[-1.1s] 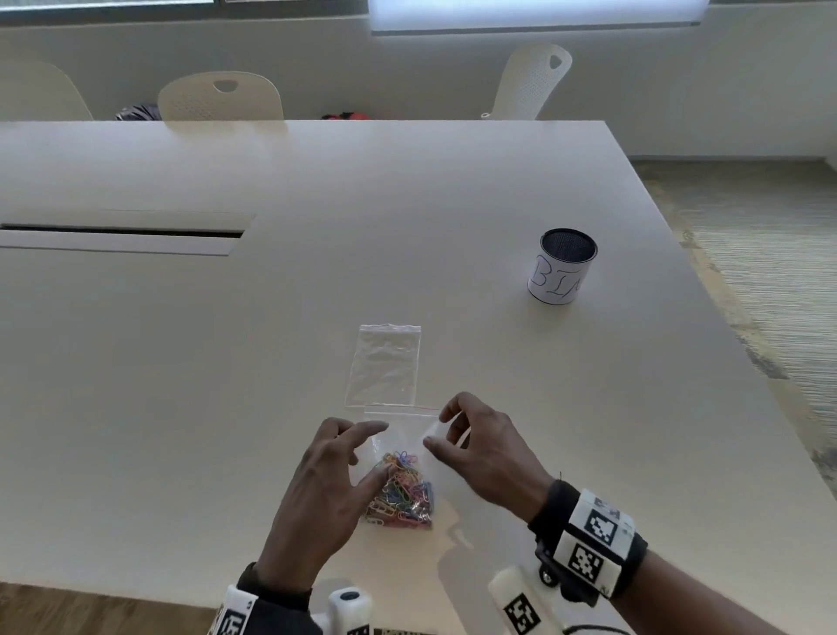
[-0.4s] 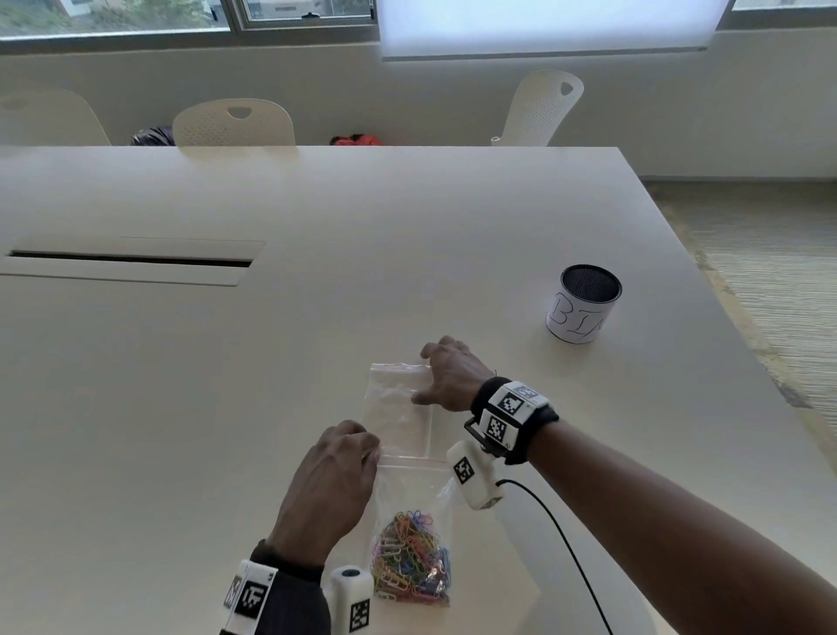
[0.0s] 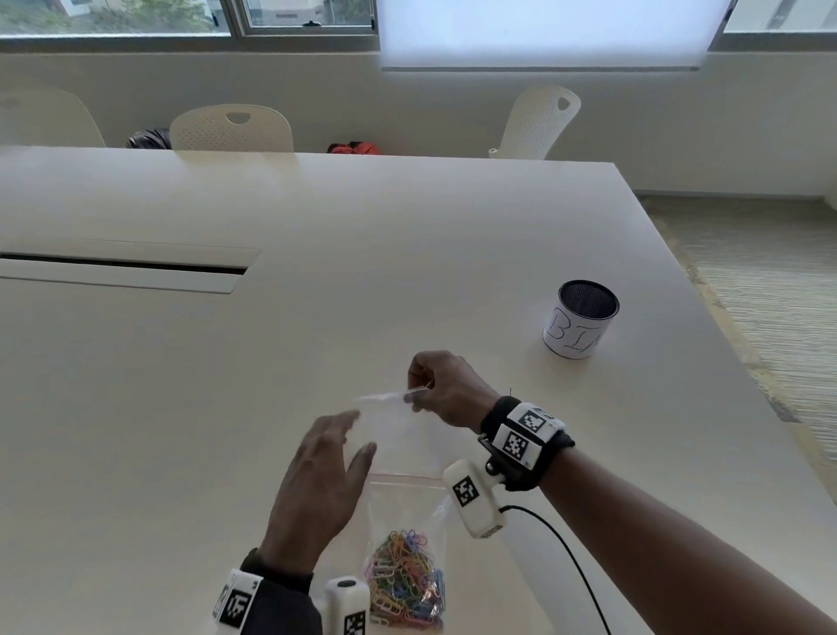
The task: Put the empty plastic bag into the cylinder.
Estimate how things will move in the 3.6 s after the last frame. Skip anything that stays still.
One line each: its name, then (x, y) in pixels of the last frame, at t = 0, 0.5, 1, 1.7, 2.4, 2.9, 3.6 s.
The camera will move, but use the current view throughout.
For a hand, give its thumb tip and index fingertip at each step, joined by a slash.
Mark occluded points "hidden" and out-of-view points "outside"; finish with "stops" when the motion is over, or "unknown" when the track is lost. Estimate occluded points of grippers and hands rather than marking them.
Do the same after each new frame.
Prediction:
empty clear plastic zip bag: (392, 426) (426, 394) (480, 429) (591, 399) (620, 281) (600, 289) (587, 300)
left hand: (372, 438)/(357, 404) (392, 406)/(400, 405) (459, 421)/(451, 399) (572, 402)/(570, 399) (584, 454)/(565, 414) (581, 470)/(567, 413) (579, 470)/(565, 416)
right hand: (411, 395)/(414, 391) (460, 387)/(449, 374) (537, 400)/(503, 381) (609, 397)/(601, 390) (640, 258)/(619, 264) (614, 264)/(594, 267) (584, 286)/(578, 294)

